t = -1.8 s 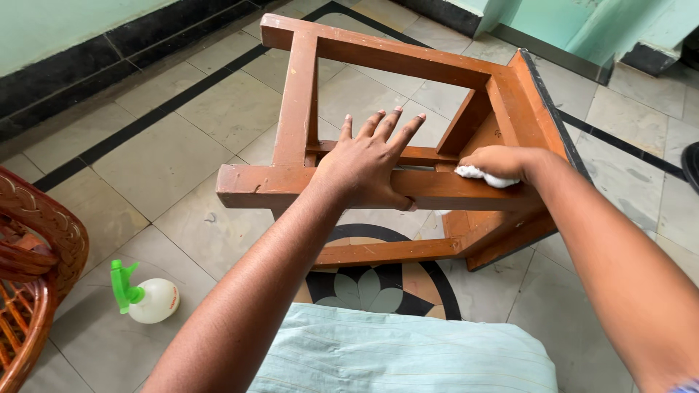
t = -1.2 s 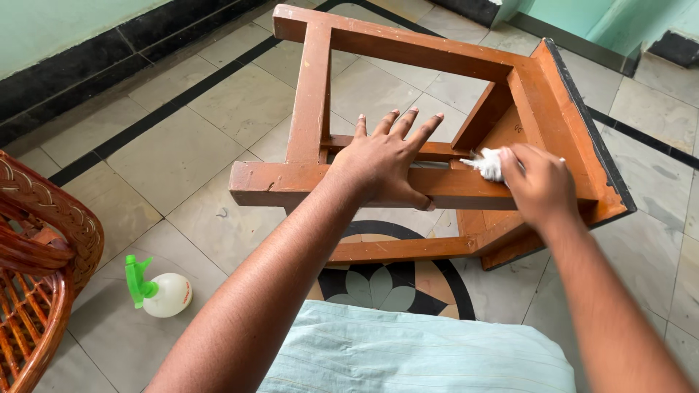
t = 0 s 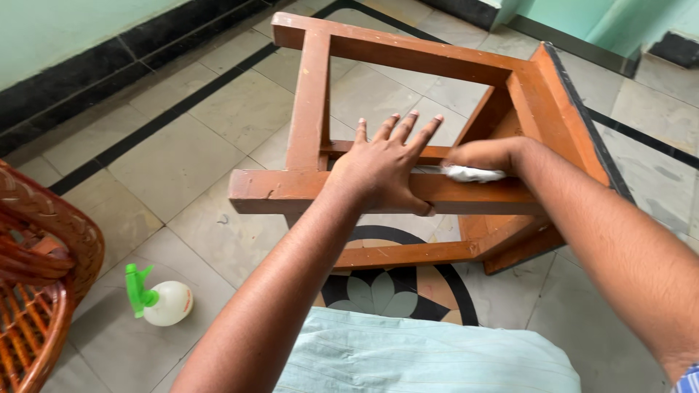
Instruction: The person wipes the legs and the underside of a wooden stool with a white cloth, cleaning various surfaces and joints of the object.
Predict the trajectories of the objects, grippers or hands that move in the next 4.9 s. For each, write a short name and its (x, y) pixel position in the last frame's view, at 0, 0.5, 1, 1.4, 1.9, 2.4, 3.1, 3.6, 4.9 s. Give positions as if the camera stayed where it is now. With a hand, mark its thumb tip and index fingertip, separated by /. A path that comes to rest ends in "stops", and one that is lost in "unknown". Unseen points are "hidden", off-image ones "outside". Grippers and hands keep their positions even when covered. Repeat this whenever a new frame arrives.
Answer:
wooden stool: (446, 166) (448, 163) (450, 164) (449, 162) (442, 159) (441, 163) (447, 160) (446, 162) (433, 156)
white cloth: (472, 172) (475, 184) (443, 196) (456, 193) (428, 189) (442, 196) (456, 192) (447, 199) (365, 205)
left hand: (426, 221)/(436, 117) (433, 223)/(443, 106) (431, 218)/(441, 103) (403, 222)/(396, 124) (405, 224)/(392, 124) (429, 202)/(395, 109) (405, 175)/(406, 172) (401, 174)/(403, 166) (334, 233)/(305, 111)
right hand: (437, 169)/(437, 179) (487, 213)/(480, 170) (448, 223)/(454, 186) (459, 223)/(442, 202) (422, 199)/(436, 167) (434, 227)/(417, 208) (514, 204)/(513, 198) (462, 212)/(454, 193) (343, 214)/(310, 179)

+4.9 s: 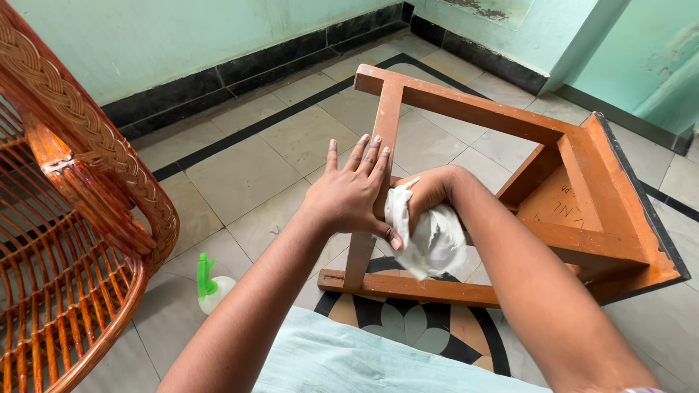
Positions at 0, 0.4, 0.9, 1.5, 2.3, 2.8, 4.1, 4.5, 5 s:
white cloth: (424, 235) (387, 217) (408, 238) (403, 235) (419, 239) (414, 229) (421, 224) (426, 229) (469, 248)
left hand: (394, 254)/(382, 149) (393, 250)/(381, 149) (394, 258)/(387, 151) (393, 256)/(386, 157) (395, 252)/(390, 159) stops
right hand: (406, 239)/(376, 207) (387, 211)/(398, 191) (397, 243)/(392, 216) (388, 239)/(385, 214) (413, 246)/(403, 223) (409, 244)/(412, 214) (438, 215)/(431, 193) (446, 222)/(435, 201) (453, 253)/(435, 248)

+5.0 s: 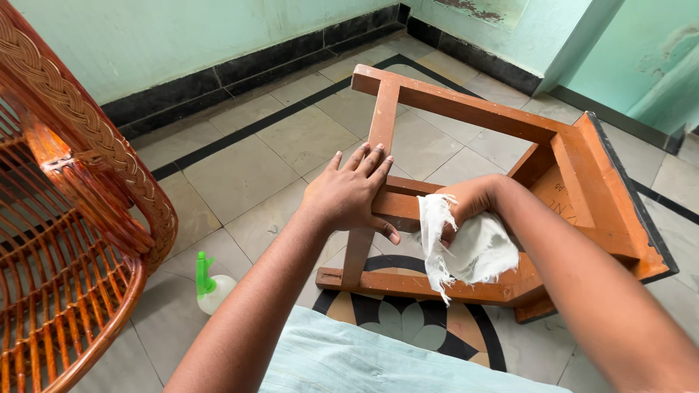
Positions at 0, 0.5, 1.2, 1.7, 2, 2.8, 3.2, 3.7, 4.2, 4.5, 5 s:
wooden stool: (486, 196) (480, 204) (490, 199) (485, 205) (492, 204) (492, 204) (493, 205) (495, 206) (498, 207) stops
white cloth: (464, 242) (425, 219) (477, 244) (446, 223) (482, 237) (479, 229) (518, 251) (542, 261) (527, 237) (532, 253) (573, 273)
left hand: (394, 252)/(388, 158) (392, 250)/(385, 157) (393, 246)/(387, 155) (392, 243)/(388, 158) (394, 244)/(388, 158) (390, 243)/(387, 159) (390, 243)/(387, 160) (395, 240)/(389, 160) stops
right hand: (448, 247)/(431, 243) (437, 216)/(431, 193) (468, 245)/(448, 242) (466, 227)/(460, 202) (490, 231)/(488, 208) (493, 233)/(488, 209) (520, 244)/(520, 218) (532, 256)/(514, 250) (530, 256)/(545, 210) (546, 249)/(545, 220) (546, 258)/(533, 251)

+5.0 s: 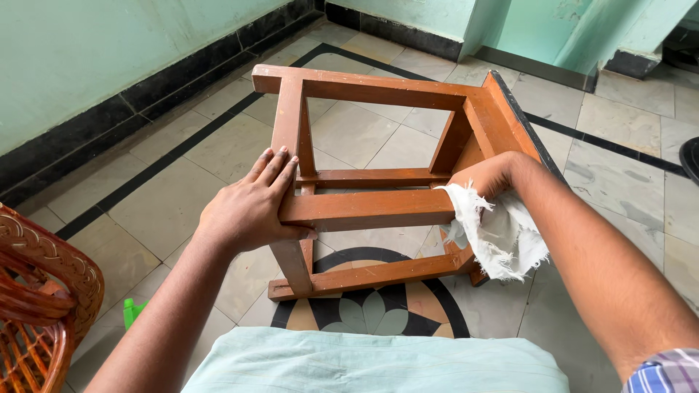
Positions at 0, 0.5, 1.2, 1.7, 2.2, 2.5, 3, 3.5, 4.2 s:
wooden stool: (413, 182) (405, 187) (399, 177) (392, 188) (368, 165) (349, 158) (378, 178) (405, 181) (420, 179)
white cloth: (494, 231) (462, 192) (479, 229) (322, 188) (302, 140) (284, 106) (284, 130) (397, 177) (406, 227)
left hand: (309, 241)/(292, 158) (308, 242)/(290, 160) (315, 246)/(289, 159) (321, 229)/(261, 133) (320, 221)/(254, 132) (320, 220)/(258, 132) (321, 224)/(259, 133) (319, 228)/(297, 153) (333, 242)/(301, 160)
right hand: (466, 224)/(457, 218) (471, 200)/(465, 189) (462, 211)/(445, 187) (323, 183)/(323, 162) (288, 127)/(269, 96) (275, 104)/(273, 83) (279, 169)/(264, 121) (409, 182)/(425, 185) (417, 244)/(438, 251)

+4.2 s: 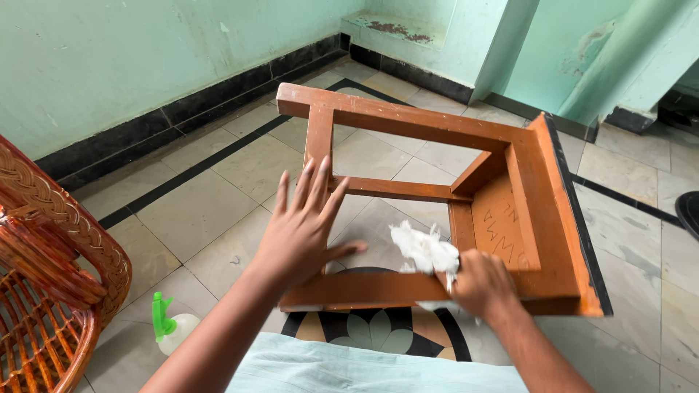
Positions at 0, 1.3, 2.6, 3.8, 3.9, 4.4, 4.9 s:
wooden stool: (442, 207) (452, 232) (450, 242) (441, 224) (444, 223) (440, 222) (448, 223)
white cloth: (426, 251) (477, 137) (412, 123) (247, 97) (245, 97) (249, 119) (331, 114)
left hand: (366, 254)/(344, 179) (323, 163)/(323, 103) (327, 157)/(323, 104) (346, 174)/(347, 127) (348, 174)/(352, 131) (340, 175)/(346, 122) (334, 172)/(326, 135)
right hand: (436, 267)/(455, 276) (472, 158)/(487, 129) (397, 168)/(393, 129) (266, 164)/(278, 148) (279, 158)/(285, 151) (250, 96)/(271, 107) (340, 94)/(324, 74)

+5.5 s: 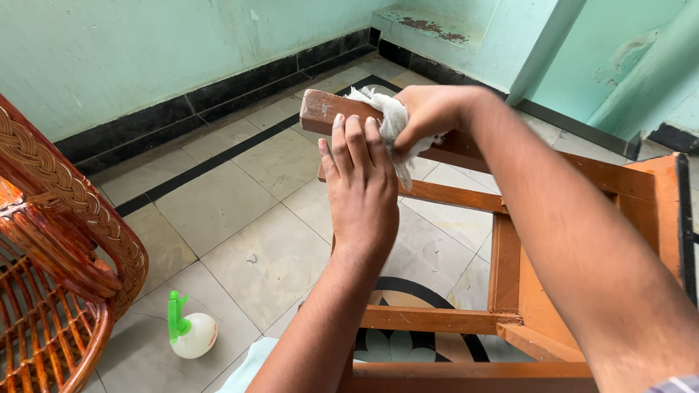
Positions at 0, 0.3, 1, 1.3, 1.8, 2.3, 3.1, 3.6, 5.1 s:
white cloth: (391, 122) (391, 122) (517, 131) (390, 116) (588, 161) (560, 153) (410, 183) (378, 177) (387, 106)
left hand: (372, 179)/(364, 121) (371, 181)/(366, 121) (365, 181)/(364, 118) (373, 173)/(369, 116) (359, 174)/(370, 110) (359, 174)/(373, 106) (350, 158)/(344, 113) (325, 151)/(332, 148) (327, 155)/(336, 157)
right hand: (397, 157)/(390, 141) (401, 158)/(396, 146) (516, 143)/(531, 142) (394, 158)/(390, 123) (566, 168)/(566, 160) (560, 178)/(572, 142) (431, 182)/(417, 170) (392, 164)/(370, 159) (369, 147)/(365, 138)

